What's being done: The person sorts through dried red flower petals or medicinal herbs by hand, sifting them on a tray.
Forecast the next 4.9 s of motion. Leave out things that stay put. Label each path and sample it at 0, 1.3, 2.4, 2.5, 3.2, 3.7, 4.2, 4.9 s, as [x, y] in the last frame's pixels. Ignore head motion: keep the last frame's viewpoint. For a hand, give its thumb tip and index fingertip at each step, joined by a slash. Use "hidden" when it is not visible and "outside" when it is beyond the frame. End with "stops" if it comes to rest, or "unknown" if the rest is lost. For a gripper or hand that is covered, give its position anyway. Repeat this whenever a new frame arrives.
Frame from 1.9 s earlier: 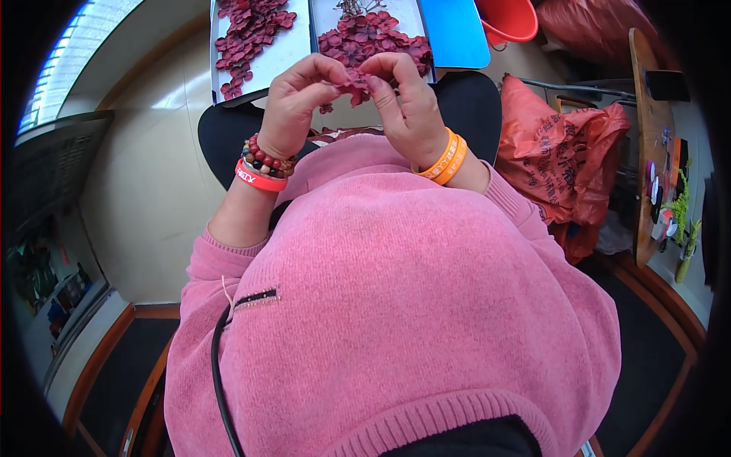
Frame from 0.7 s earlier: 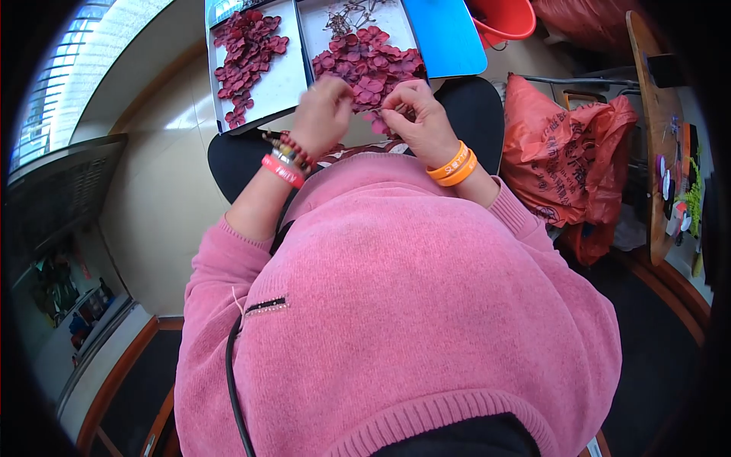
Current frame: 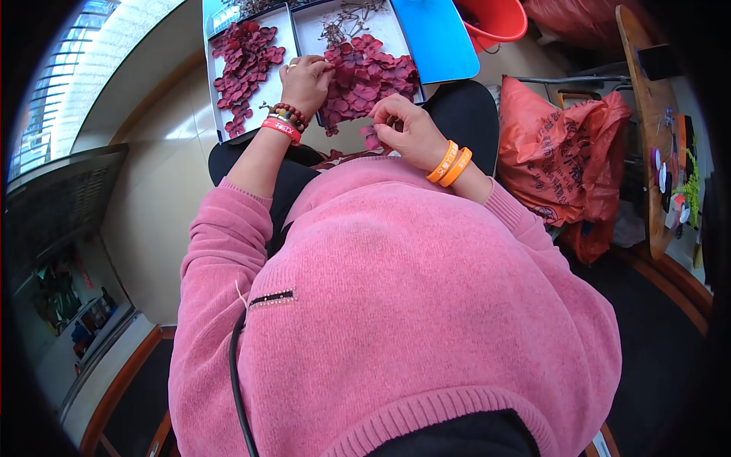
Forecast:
sprig of dark red flowers: [376, 134] [354, 114] [355, 118] [355, 118] [351, 112] [356, 121] [351, 129] [350, 102]
left hand: [331, 74]/[331, 68] [347, 104]/[348, 101] [345, 129]/[348, 122] [350, 129]/[351, 120] [352, 130]/[356, 118] [340, 140]/[348, 133] [345, 114]/[346, 104] [334, 81]/[334, 71]
right hand: [378, 130]/[380, 126] [361, 104]/[362, 99] [361, 121]/[358, 118] [360, 121]/[361, 117] [365, 113]/[356, 108] [364, 114]/[353, 112] [357, 105]/[350, 106] [355, 87]/[350, 89]

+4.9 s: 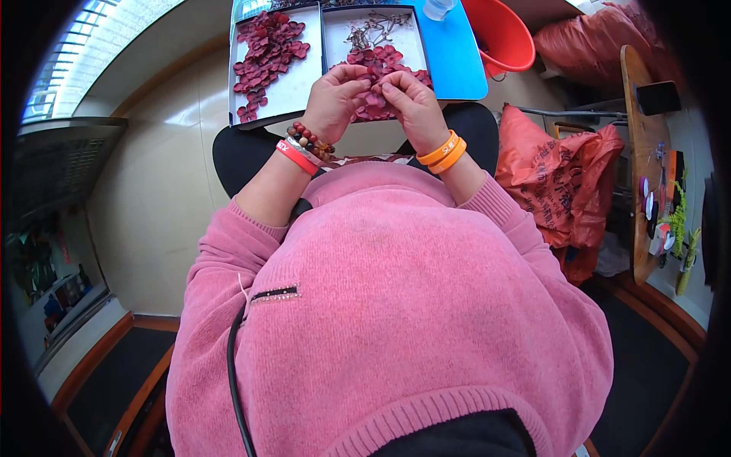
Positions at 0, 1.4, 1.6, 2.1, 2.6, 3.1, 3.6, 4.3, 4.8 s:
sprig of dark red flowers: [376, 101] [371, 111] [371, 114] [377, 108] [375, 106] [375, 108] [393, 94] [390, 103] [397, 105]
left hand: [363, 79]/[364, 70] [357, 86]/[359, 84] [354, 84]/[356, 82] [362, 90]/[363, 89] [363, 90]/[365, 89] [372, 94]/[374, 91] [379, 106]/[384, 96] [377, 108]/[384, 99] [380, 115]/[395, 98]
right hand: [384, 86]/[379, 88] [377, 101]/[379, 99] [377, 107]/[380, 106] [383, 96]/[382, 99] [382, 95]/[383, 97] [386, 98]/[391, 96] [392, 97]/[388, 93] [395, 102]/[392, 99] [401, 92]/[392, 90]

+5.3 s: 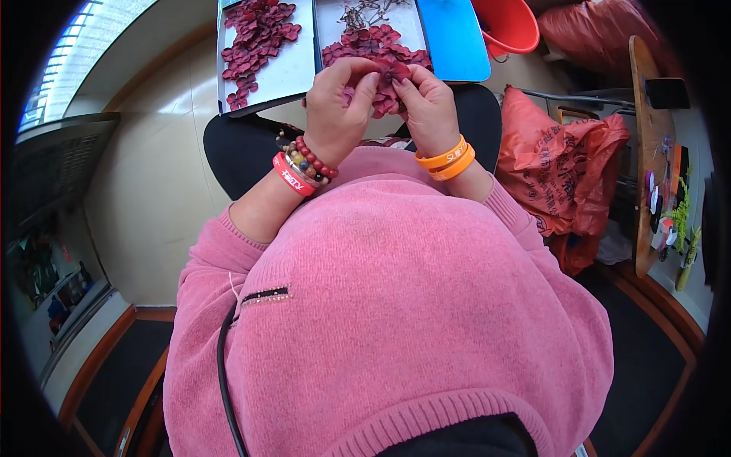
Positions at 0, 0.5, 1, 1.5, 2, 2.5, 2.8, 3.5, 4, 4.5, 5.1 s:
sprig of dark red flowers: [387, 88] [388, 95] [384, 102] [390, 99] [394, 104] [389, 102] [389, 103] [384, 108] [377, 97] [368, 100] [359, 111]
left hand: [374, 80]/[375, 71] [382, 85]/[378, 81] [379, 83]/[378, 83] [384, 79]/[381, 76] [382, 92]/[386, 82] [375, 93]/[375, 87] [374, 94]/[377, 89] [374, 98]/[374, 94] [376, 97]/[376, 98] [350, 93]/[354, 100] [336, 88]/[333, 78]
right hand: [397, 74]/[386, 76] [392, 79]/[389, 81] [386, 83]/[384, 85] [388, 86]/[386, 92] [391, 78]/[380, 88] [391, 83]/[381, 90] [394, 86]/[385, 93] [391, 90]/[382, 91] [383, 96]/[379, 97] [378, 94]/[375, 100] [377, 98]/[377, 106]

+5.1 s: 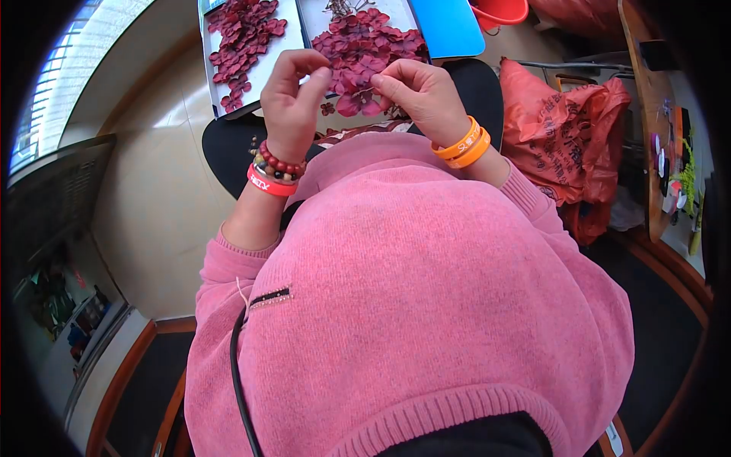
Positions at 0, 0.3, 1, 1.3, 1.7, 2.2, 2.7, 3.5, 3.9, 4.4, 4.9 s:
sprig of dark red flowers: [359, 95] [368, 98] [379, 105] [398, 106] [406, 104] [385, 68] [376, 72] [373, 73] [383, 63] [385, 71] [390, 66]
left hand: [332, 74]/[327, 65] [355, 95]/[354, 86] [363, 92]/[369, 86] [355, 66]/[351, 60] [360, 52]/[351, 47] [364, 49]/[362, 52] [363, 56]/[367, 57] [365, 58]/[368, 56] [369, 63]/[375, 58] [370, 67]/[376, 56] [373, 71]/[375, 56]
right hand: [376, 80]/[376, 88] [378, 82]/[378, 87] [378, 90]/[376, 92] [400, 93]/[401, 95] [404, 92]/[407, 96] [381, 60]/[382, 60] [383, 63]/[388, 64] [380, 67]/[385, 66] [380, 67]/[382, 59] [391, 71]/[392, 60] [390, 76]/[392, 61]

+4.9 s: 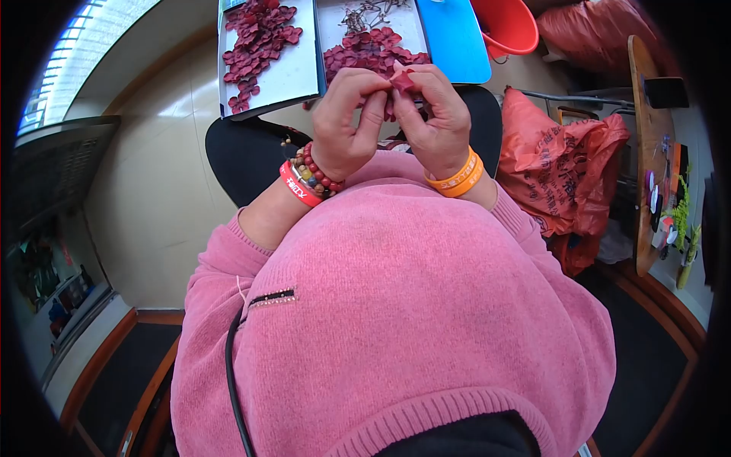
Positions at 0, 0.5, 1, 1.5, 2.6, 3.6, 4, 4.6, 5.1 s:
sprig of dark red flowers: [396, 91] [386, 96] [384, 110] [383, 118] [363, 98] [368, 91] [372, 94] [376, 110] [363, 130]
left hand: [380, 94]/[383, 80] [386, 101]/[381, 91] [372, 97]/[378, 96] [371, 114]/[386, 106] [352, 87]/[358, 89] [360, 120]/[363, 104] [369, 115]/[369, 101] [358, 97]/[363, 96] [364, 93]/[370, 102]
right hand: [395, 100]/[399, 86] [387, 105]/[387, 96] [391, 106]/[391, 101] [390, 108]/[395, 106] [384, 95]/[375, 90] [394, 93]/[384, 87] [390, 98]/[384, 84] [411, 88]/[396, 87] [378, 111]/[373, 112]

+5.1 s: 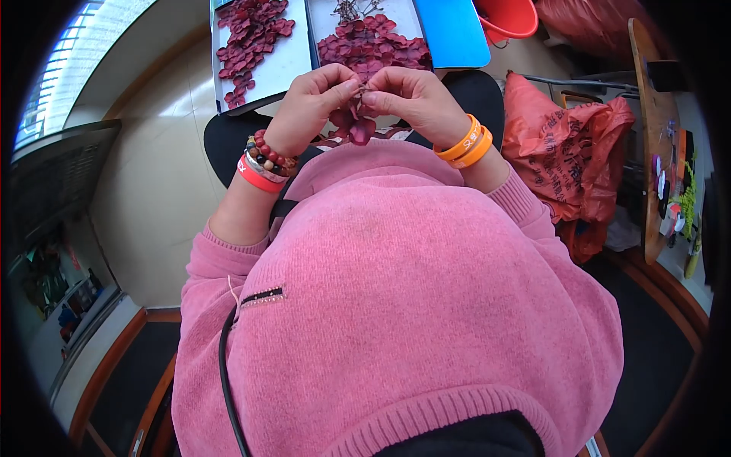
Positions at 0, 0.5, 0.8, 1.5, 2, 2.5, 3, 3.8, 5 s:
sprig of dark red flowers: [355, 117] [355, 112] [383, 106] [391, 118] [409, 121] [414, 112] [421, 115] [396, 82] [386, 87]
left hand: [354, 79]/[361, 88] [354, 81]/[361, 89] [364, 86]/[372, 87] [371, 96]/[370, 102] [365, 74]/[363, 59] [361, 56]/[355, 47] [363, 69]/[358, 55] [347, 39]/[349, 39] [357, 57]/[361, 60]
right hand: [370, 97]/[365, 98] [375, 94]/[370, 88] [392, 82]/[384, 73] [380, 99]/[381, 102] [397, 95]/[396, 97] [392, 84]/[393, 86] [400, 85]/[405, 92] [369, 55]/[372, 56] [372, 60]/[377, 61]

